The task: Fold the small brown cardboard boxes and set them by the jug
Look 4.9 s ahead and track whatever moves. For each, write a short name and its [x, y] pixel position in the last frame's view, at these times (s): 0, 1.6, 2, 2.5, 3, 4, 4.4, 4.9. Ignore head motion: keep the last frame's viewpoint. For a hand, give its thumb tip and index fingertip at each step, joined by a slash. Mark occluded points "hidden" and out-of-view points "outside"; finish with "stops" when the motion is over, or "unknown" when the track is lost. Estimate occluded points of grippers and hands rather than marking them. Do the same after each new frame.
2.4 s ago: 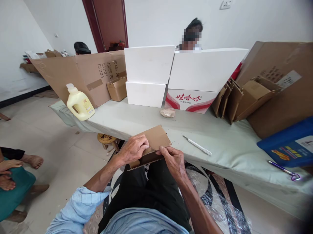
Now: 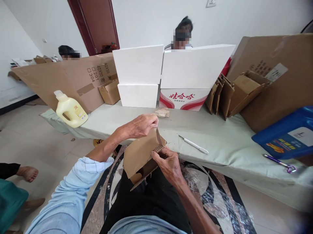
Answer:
small brown cardboard box with torn edge: [143, 158] [147, 153] [145, 160] [142, 157] [144, 157] [141, 151] stops
torn strip of brown tape: [158, 135] [167, 108] [168, 106] [163, 106] stops
left hand: [155, 124]/[153, 128] [166, 116]/[168, 111] [159, 108]/[163, 106] [123, 154]/[127, 151] [121, 173]/[126, 167] [122, 157]/[129, 146] [127, 161]/[132, 149] [124, 166]/[129, 147]
right hand: [151, 151]/[154, 159] [153, 167]/[150, 166] [154, 164]/[154, 171] [157, 159]/[158, 170] [163, 156]/[164, 167] [150, 168]/[150, 167] [149, 165]/[150, 166] [151, 163]/[155, 163]

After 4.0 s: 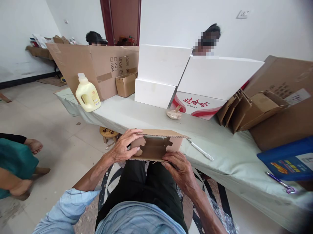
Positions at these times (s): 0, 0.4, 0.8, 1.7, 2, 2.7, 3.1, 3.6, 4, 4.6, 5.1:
small brown cardboard box with torn edge: [156, 145] [155, 144] [155, 144] [154, 142] [154, 144] [156, 144] [157, 144] [158, 143] [159, 143] [157, 141] [155, 138]
left hand: [138, 146]/[146, 138] [141, 152]/[146, 141] [140, 155]/[147, 139] [139, 144]/[145, 134] [141, 147]/[146, 139] [142, 154]/[149, 137] [143, 158]/[150, 138] [144, 150]/[151, 141] [147, 159]/[152, 139] [138, 151]/[153, 134] [144, 148]/[152, 129]
right hand: [164, 161]/[162, 161] [164, 158]/[163, 160] [165, 157]/[167, 158] [163, 154]/[165, 150] [162, 153]/[165, 154] [167, 151]/[168, 152] [166, 152]/[168, 153] [169, 148]/[168, 145] [170, 141]/[174, 130] [164, 148]/[164, 130] [166, 144]/[161, 128]

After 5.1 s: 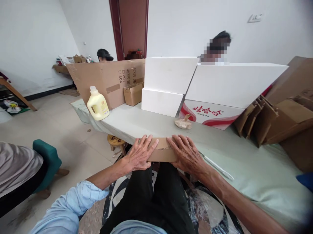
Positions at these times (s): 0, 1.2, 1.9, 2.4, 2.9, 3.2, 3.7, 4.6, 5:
small brown cardboard box with torn edge: [161, 150] [133, 105] [146, 103] [178, 133] [179, 136] [178, 142] [188, 148] [179, 157] [182, 157]
left hand: [149, 161]/[157, 140] [133, 106]/[129, 97] [139, 101]/[136, 97] [162, 138]/[172, 120] [164, 127]/[161, 128] [164, 126]/[167, 127] [156, 140]/[164, 140] [164, 143]/[174, 141] [166, 160]/[175, 150]
right hand: [174, 158]/[167, 140] [199, 155]/[199, 148] [188, 143]/[188, 137] [186, 145]/[198, 129] [194, 148]/[197, 144] [194, 159]/[187, 149] [206, 167]/[205, 156] [199, 163]/[204, 155] [202, 161]/[201, 162]

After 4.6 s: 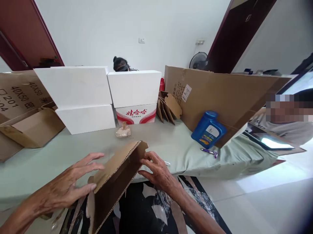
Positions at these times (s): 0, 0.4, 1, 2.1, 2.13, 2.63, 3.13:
small brown cardboard box with torn edge: [116, 182] [112, 184] [106, 174] [107, 175] [105, 177] [115, 176] [181, 114]
left hand: [93, 178]/[104, 168] [98, 205]/[106, 181] [66, 203]/[92, 183] [65, 177]/[69, 178] [65, 177]/[72, 174] [67, 172]/[68, 177] [71, 179]/[74, 173]
right hand: [139, 170]/[138, 162] [138, 169]/[139, 170] [135, 166]/[135, 167] [145, 176]/[143, 183] [145, 177]/[143, 183] [144, 176]/[143, 159] [184, 131]/[186, 137]

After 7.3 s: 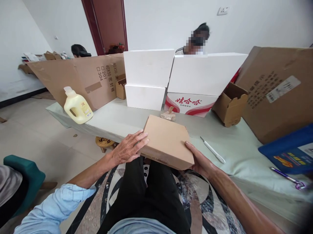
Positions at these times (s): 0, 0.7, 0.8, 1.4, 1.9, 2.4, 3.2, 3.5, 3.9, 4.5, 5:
small brown cardboard box with clear tape: [166, 142] [162, 137] [162, 137] [159, 136] [163, 139] [162, 139] [163, 141] [163, 141] [160, 139] [157, 147] [156, 143]
white utility knife: [214, 151] [212, 149] [212, 149] [210, 147] [194, 143] [178, 144] [179, 141] [176, 141] [209, 132] [210, 155] [210, 155]
left hand: [138, 154]/[149, 140] [142, 149]/[148, 127] [141, 150]/[147, 128] [141, 148]/[144, 130] [143, 152]/[149, 132] [143, 153]/[149, 134] [143, 154]/[151, 134] [143, 154]/[151, 136] [139, 154]/[146, 134] [142, 147]/[145, 138] [140, 137]/[145, 134]
right hand: [184, 141]/[175, 145] [193, 138]/[188, 136] [191, 139]/[190, 131] [211, 152]/[214, 155] [197, 147]/[194, 146] [187, 147]/[185, 146] [187, 144]/[186, 144] [185, 142]/[190, 148] [211, 137]/[209, 136] [190, 145]/[189, 136] [178, 140]/[180, 135]

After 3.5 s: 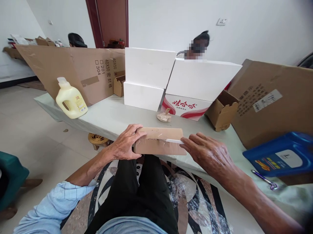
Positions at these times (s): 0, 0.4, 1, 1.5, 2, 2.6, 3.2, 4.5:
small brown cardboard box with clear tape: [159, 141] [156, 139] [153, 146] [153, 143] [152, 147] [155, 145] [158, 146] [155, 150]
white utility knife: [174, 141] [205, 134] [205, 156] stops
left hand: [139, 153]/[148, 135] [135, 153]/[143, 133] [138, 145]/[142, 137] [137, 135]/[142, 133] [139, 138]/[145, 138] [145, 142]/[146, 137] [154, 141]/[155, 144] [151, 136]/[150, 139]
right hand: [182, 143]/[186, 148] [205, 139]/[203, 139] [185, 146]/[185, 138] [174, 141]/[177, 136] [165, 141]/[162, 140] [166, 146]/[164, 144] [167, 146]/[164, 146] [166, 144]/[166, 155]

